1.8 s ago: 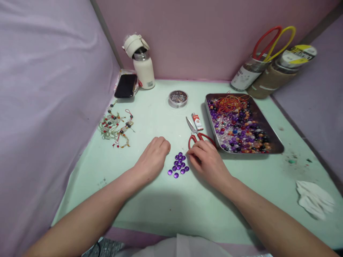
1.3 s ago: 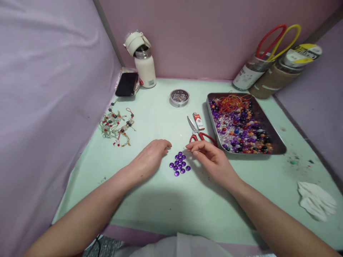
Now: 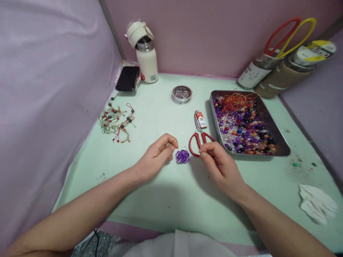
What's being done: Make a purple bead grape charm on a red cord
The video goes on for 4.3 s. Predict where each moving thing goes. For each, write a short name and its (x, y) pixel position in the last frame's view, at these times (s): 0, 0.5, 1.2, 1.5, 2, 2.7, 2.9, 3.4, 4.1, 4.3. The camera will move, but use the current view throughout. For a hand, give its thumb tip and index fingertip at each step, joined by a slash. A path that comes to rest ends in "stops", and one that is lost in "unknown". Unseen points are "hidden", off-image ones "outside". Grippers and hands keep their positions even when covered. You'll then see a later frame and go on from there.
purple bead cluster on clear line: (183, 157) (184, 164) (184, 166) (185, 167) (185, 159) (186, 156) (186, 156) (185, 157) (181, 159) (182, 160)
left hand: (174, 146)/(175, 148) (178, 150)/(179, 153) (183, 161)/(179, 167) (183, 166)/(178, 169) (181, 160)/(175, 167) (180, 157)/(180, 162) (178, 156)/(180, 160) (182, 150)/(178, 158) (181, 163)/(176, 161) (183, 165)/(173, 168)
right hand: (203, 153)/(201, 155) (198, 155)/(196, 158) (190, 167)/(192, 167) (188, 170)/(194, 175) (188, 164)/(196, 170) (190, 159)/(196, 170) (194, 157)/(201, 170) (195, 157)/(203, 169) (189, 163)/(194, 174) (189, 163)/(194, 173)

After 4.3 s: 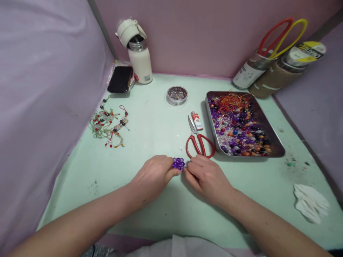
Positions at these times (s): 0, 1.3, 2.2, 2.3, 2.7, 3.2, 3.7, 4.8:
right hand: (186, 168)/(191, 178) (191, 161)/(187, 161) (200, 158)/(194, 152) (200, 158)/(202, 151) (199, 155)/(205, 148) (195, 157)/(192, 156) (197, 161)/(195, 163) (196, 168)/(194, 173)

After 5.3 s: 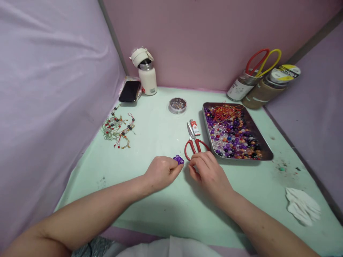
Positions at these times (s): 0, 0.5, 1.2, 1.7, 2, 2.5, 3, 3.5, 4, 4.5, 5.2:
purple bead cluster on clear line: (178, 159) (179, 160) (178, 161) (179, 163) (179, 163) (179, 163) (180, 164) (179, 166) (176, 166) stops
left hand: (181, 165)/(170, 175) (182, 166)/(172, 175) (181, 168)/(174, 176) (180, 168)/(174, 176) (181, 168)/(174, 176) (181, 169)/(174, 178) (178, 169)/(170, 172) (173, 163)/(167, 166) (170, 153)/(174, 152) (165, 141)/(166, 138) (166, 143)/(161, 136)
right hand: (192, 164)/(191, 168) (187, 162)/(187, 165) (179, 162)/(174, 156) (177, 160)/(178, 160) (182, 148)/(184, 152) (189, 144)/(192, 151) (183, 168)/(192, 174) (185, 172)/(193, 181) (181, 172)/(187, 182) (181, 173)/(187, 183) (180, 172)/(184, 182)

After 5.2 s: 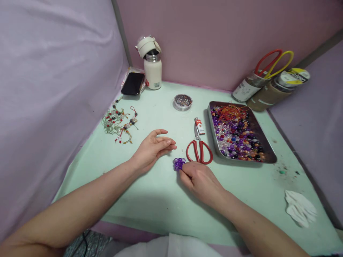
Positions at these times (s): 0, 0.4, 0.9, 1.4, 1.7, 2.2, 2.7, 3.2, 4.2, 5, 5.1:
left hand: (172, 140)/(167, 133) (173, 142)/(173, 141) (175, 143)/(173, 143) (167, 152)/(170, 154) (163, 156)/(166, 161) (164, 159)/(165, 164) (163, 160)/(165, 165) (168, 160)/(170, 164) (179, 160)/(182, 160) stops
right hand: (184, 171)/(188, 181) (184, 171)/(188, 181) (183, 171)/(188, 181) (183, 170)/(188, 181) (183, 170)/(189, 181) (184, 170)/(190, 180) (183, 170)/(190, 180) (183, 170)/(188, 181) (182, 170)/(186, 180) (189, 160)/(187, 159) (189, 160)/(188, 162)

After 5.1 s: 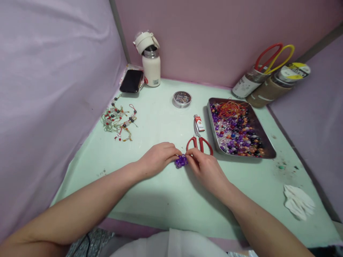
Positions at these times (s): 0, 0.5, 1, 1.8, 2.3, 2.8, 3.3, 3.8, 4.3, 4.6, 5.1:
purple bead cluster on clear line: (181, 161) (182, 163) (182, 163) (182, 165) (177, 156) stops
left hand: (181, 157)/(182, 158) (180, 158)/(184, 159) (180, 158)/(184, 159) (184, 157)/(186, 161) (176, 145)/(175, 147) (175, 141)/(172, 145) (174, 142)/(172, 146) stops
right hand: (189, 156)/(187, 159) (191, 154)/(188, 153) (188, 157)/(186, 159) (199, 154)/(198, 155) (191, 156)/(190, 154) (191, 157)/(191, 161) (193, 156)/(193, 161) (195, 150)/(192, 152) (194, 150)/(190, 149) (193, 147)/(200, 142) (191, 148)/(191, 148)

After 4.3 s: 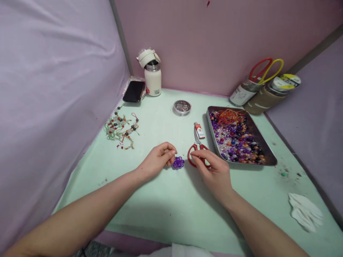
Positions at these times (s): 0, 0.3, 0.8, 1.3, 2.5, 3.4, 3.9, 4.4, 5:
left hand: (178, 150)/(176, 154) (178, 152)/(176, 155) (178, 152)/(176, 155) (178, 160)/(179, 158) (176, 163)/(179, 162) (177, 163)/(180, 162) (177, 164)/(180, 163) (175, 159)/(180, 159) (170, 159)/(175, 162)
right hand: (196, 158)/(192, 157) (195, 154)/(202, 150) (193, 156)/(193, 156) (193, 163)/(191, 166) (192, 168)/(191, 171) (193, 168)/(191, 172) (192, 168)/(190, 171) (187, 167)/(186, 170) (186, 166)/(184, 168)

